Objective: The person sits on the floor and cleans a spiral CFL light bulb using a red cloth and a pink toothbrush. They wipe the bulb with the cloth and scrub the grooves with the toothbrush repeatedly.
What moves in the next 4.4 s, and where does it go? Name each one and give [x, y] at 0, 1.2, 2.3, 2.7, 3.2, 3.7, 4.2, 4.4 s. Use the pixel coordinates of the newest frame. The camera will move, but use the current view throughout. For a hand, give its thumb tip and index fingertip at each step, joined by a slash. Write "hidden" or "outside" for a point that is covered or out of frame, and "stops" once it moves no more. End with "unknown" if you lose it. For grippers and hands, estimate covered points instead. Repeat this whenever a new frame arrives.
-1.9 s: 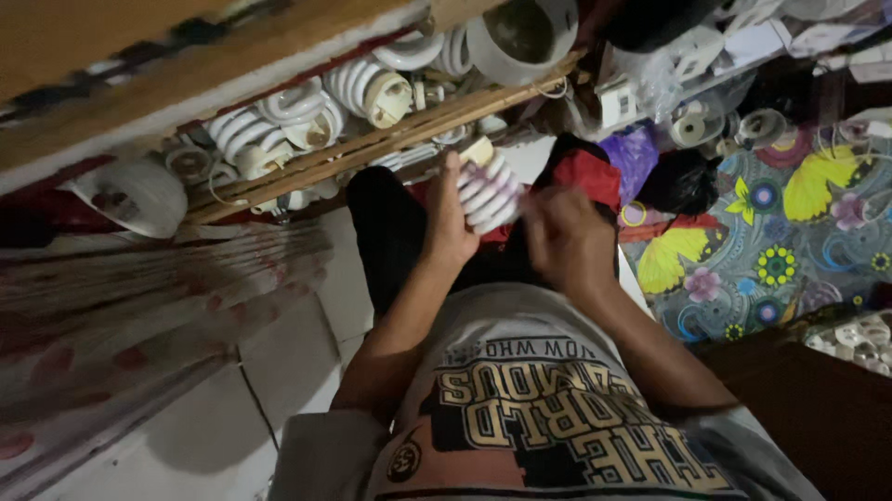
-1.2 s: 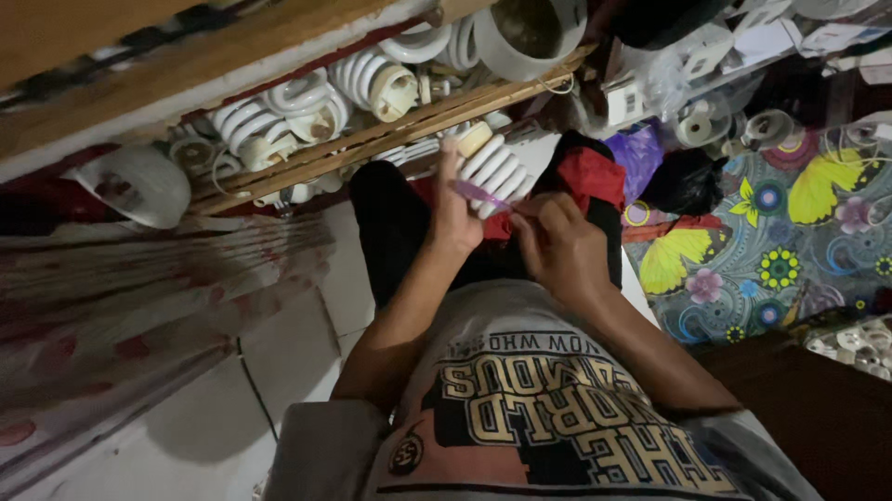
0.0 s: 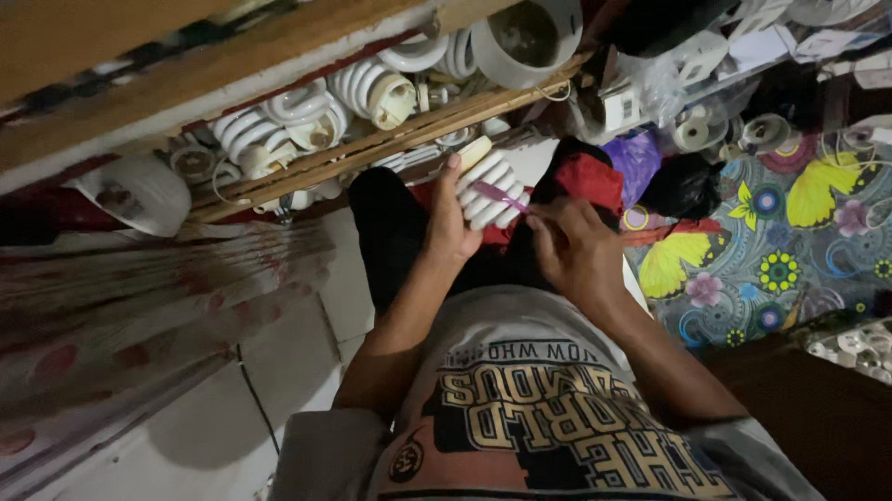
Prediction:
white spiral CFL bulb: [486, 185] [492, 197] [486, 206] [486, 202] [484, 198] stops
pink toothbrush: [510, 202] [528, 179] [505, 206] [521, 189] [510, 201] [514, 218] [496, 223] [517, 209]
left hand: [457, 148]/[478, 154] [474, 156]/[473, 197] [465, 151]/[476, 183] [463, 167]/[477, 187] [468, 155]/[475, 185] [460, 155]/[472, 172] [451, 159]/[481, 166] [453, 155]/[481, 163]
right hand: [524, 216]/[530, 217] [546, 200]/[548, 196] [519, 224]/[530, 227] [536, 212]/[542, 211] [527, 217]/[529, 212] [523, 222]/[531, 223] [519, 230]/[523, 223] [529, 224]/[532, 219]

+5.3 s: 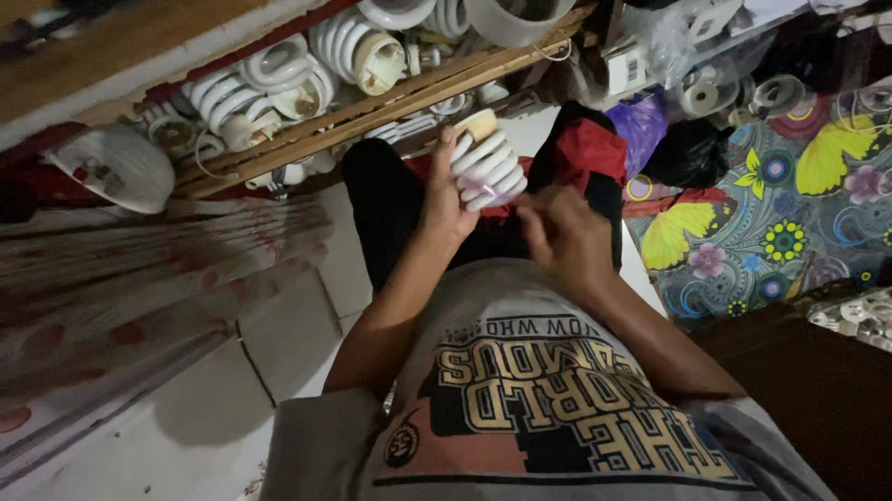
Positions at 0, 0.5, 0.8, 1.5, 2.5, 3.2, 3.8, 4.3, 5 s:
white spiral CFL bulb: [485, 161] [487, 163] [485, 169] [484, 164] [488, 175] [485, 177] [484, 177] [488, 177] [487, 189]
pink toothbrush: [496, 192] [498, 194] [521, 169] [511, 180] [531, 168] [515, 169] [500, 194] [517, 160] [542, 164]
left hand: [453, 122]/[477, 136] [461, 119]/[495, 134] [455, 124]/[490, 138] [459, 120]/[489, 138] [469, 132]/[485, 143] [472, 118]/[473, 156] [470, 122]/[467, 171] [470, 135]/[481, 157] [476, 144]/[490, 161]
right hand: [514, 209]/[521, 203] [518, 211]/[522, 203] [532, 197]/[539, 194] [528, 197]/[534, 194] [546, 193]/[552, 192] [526, 188]/[532, 182] [516, 214]/[532, 219] [538, 180]/[539, 172] [554, 172]/[555, 166]

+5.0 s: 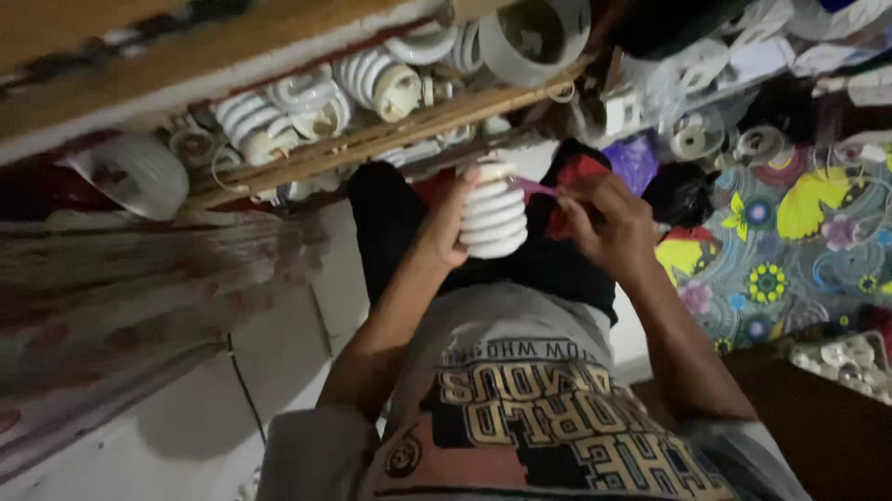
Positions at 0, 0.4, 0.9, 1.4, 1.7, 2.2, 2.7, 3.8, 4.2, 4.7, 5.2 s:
white spiral CFL bulb: [492, 212] [490, 209] [487, 200] [487, 194] [486, 189] [485, 183] [486, 179] [478, 179] [486, 180] stops
pink toothbrush: [546, 191] [549, 187] [539, 187] [525, 187] [516, 204] [529, 189] [540, 185] [526, 181] [517, 195] [519, 192] [528, 175]
left hand: [484, 169]/[495, 186] [487, 166]/[497, 179] [477, 161]/[496, 170] [471, 152]/[483, 170] [471, 147]/[484, 161] [463, 141]/[478, 156] [463, 140]/[485, 153] [447, 135]/[476, 154] [456, 139]/[485, 154] [472, 136]/[495, 149] [466, 129]/[472, 160]
right hand: [557, 199]/[558, 193] [566, 201]/[570, 194] [556, 203]/[556, 195] [536, 206]/[541, 200] [525, 217]/[527, 216] [540, 208]/[556, 217] [556, 206]/[559, 203] [540, 201]/[543, 197] [529, 209]/[533, 208] [537, 212]/[546, 217] [537, 196]/[555, 204]

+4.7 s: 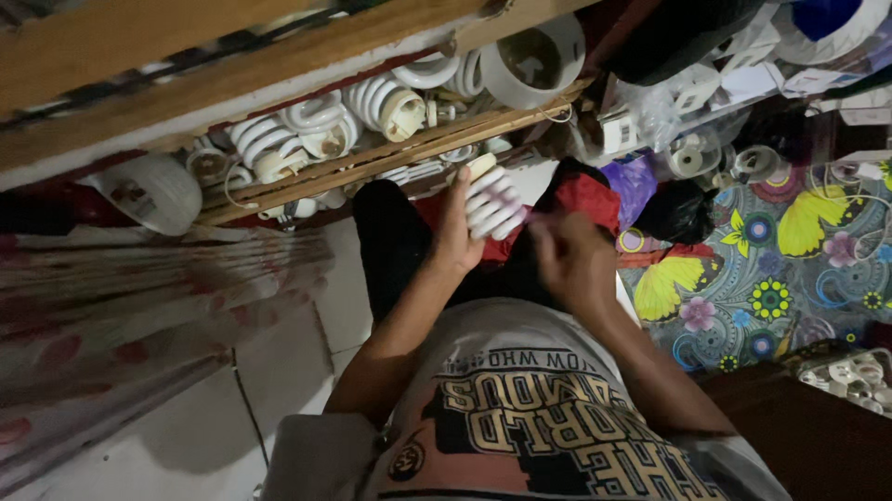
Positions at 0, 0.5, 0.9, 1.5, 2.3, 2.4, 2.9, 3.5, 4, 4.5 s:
pink toothbrush: [519, 210] [527, 194] [517, 204] [522, 204] [532, 193] [520, 209] [537, 195] [512, 223] [537, 203] [542, 204]
left hand: [473, 158]/[496, 169] [468, 152]/[473, 180] [486, 163]/[491, 178] [478, 163]/[468, 200] [485, 155]/[495, 190] [488, 158]/[507, 186] [479, 161]/[493, 178] [471, 158]/[493, 171] [470, 153]/[488, 177] [478, 156]/[497, 172]
right hand: [536, 229]/[545, 234] [536, 214]/[554, 221] [529, 223]/[537, 228] [534, 223]/[534, 224] [546, 215]/[552, 214] [537, 228]/[545, 227] [547, 220]/[556, 221] [529, 240]/[532, 237] [552, 227]/[555, 227] [552, 222]/[561, 222]

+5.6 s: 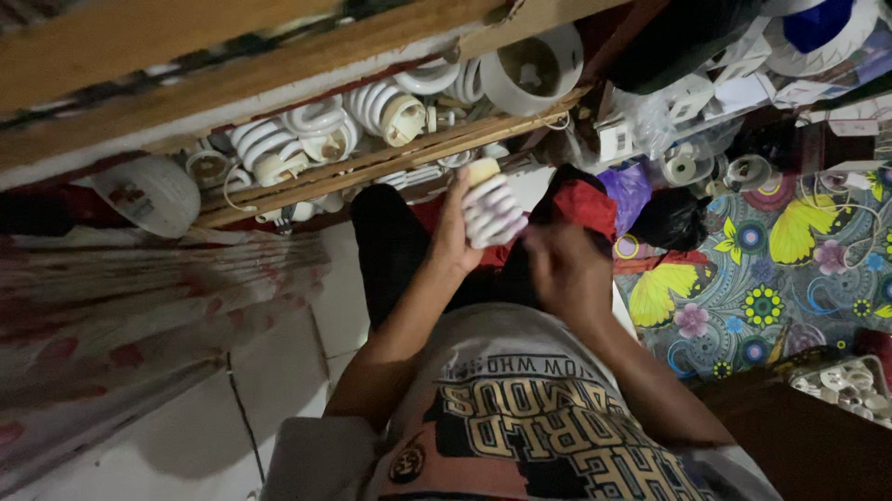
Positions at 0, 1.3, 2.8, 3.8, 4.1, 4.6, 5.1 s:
pink toothbrush: [513, 223] [529, 202] [528, 202] [546, 208] [537, 211] [543, 210] [525, 216]
left hand: [467, 165]/[502, 178] [481, 168]/[494, 181] [481, 168]/[484, 206] [484, 181]/[506, 184] [481, 178]/[503, 194] [469, 191]/[478, 207] [474, 177]/[491, 188]
right hand: [527, 240]/[528, 237] [544, 221]/[552, 225] [543, 215]/[542, 215] [564, 215]/[563, 207] [556, 221]/[556, 215] [561, 218]/[561, 211] [538, 224]/[541, 220]

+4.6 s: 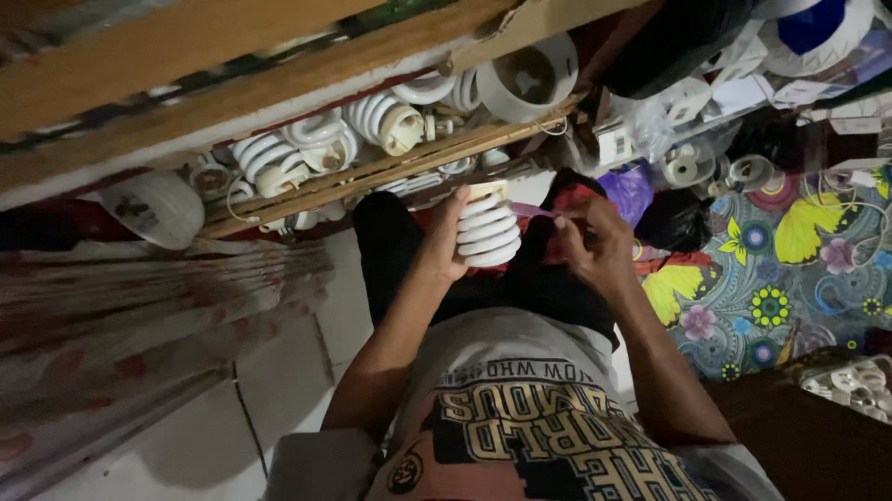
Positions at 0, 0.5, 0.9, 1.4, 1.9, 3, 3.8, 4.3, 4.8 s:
white spiral CFL bulb: [486, 224] [484, 219] [483, 216] [478, 209] [483, 192] [483, 198] [486, 206] stops
pink toothbrush: [541, 213] [523, 220] [528, 220] [524, 220] [499, 234] [524, 205] [537, 209] [514, 226] [517, 226]
left hand: [467, 195]/[477, 211] [472, 181]/[489, 192] [467, 175]/[489, 188] [455, 168]/[480, 181] [467, 151]/[477, 165] [458, 162]/[477, 171] [468, 165]/[485, 173] stops
right hand: [558, 220]/[558, 214] [536, 227]/[538, 223] [543, 229]/[544, 222] [541, 226]/[538, 223] [520, 236]/[524, 230] [545, 217]/[544, 218] [552, 222]/[556, 220] [527, 233]/[530, 234] [525, 234]/[527, 230]

